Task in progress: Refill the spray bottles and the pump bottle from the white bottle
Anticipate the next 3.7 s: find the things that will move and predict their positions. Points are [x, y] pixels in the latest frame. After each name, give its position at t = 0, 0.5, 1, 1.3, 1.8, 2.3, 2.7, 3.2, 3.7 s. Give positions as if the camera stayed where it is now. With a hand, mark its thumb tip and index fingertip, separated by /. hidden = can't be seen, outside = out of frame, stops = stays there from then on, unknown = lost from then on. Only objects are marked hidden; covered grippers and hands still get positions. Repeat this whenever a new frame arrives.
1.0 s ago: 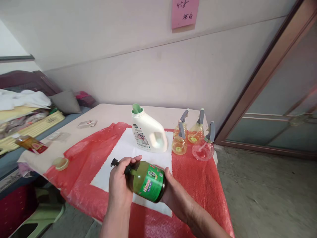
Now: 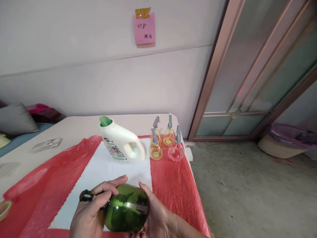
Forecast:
dark green pump bottle: [125, 208] [131, 205] [147, 201] [165, 164] stops
left hand: [109, 189]/[112, 193] [129, 185]/[130, 184] [144, 185]/[143, 171] [139, 174]/[136, 171] [140, 180]/[140, 175] [140, 177]/[140, 175] [137, 176]/[138, 175] [136, 177]/[137, 175] [132, 199]/[136, 190]
right hand: [143, 184]/[120, 226] outside/[137, 175] [150, 224]/[148, 188] [158, 173]/[170, 158] [162, 169]/[172, 156] [154, 185]/[154, 174] [143, 191]/[142, 193] [139, 199]/[139, 202] [142, 212]/[139, 209]

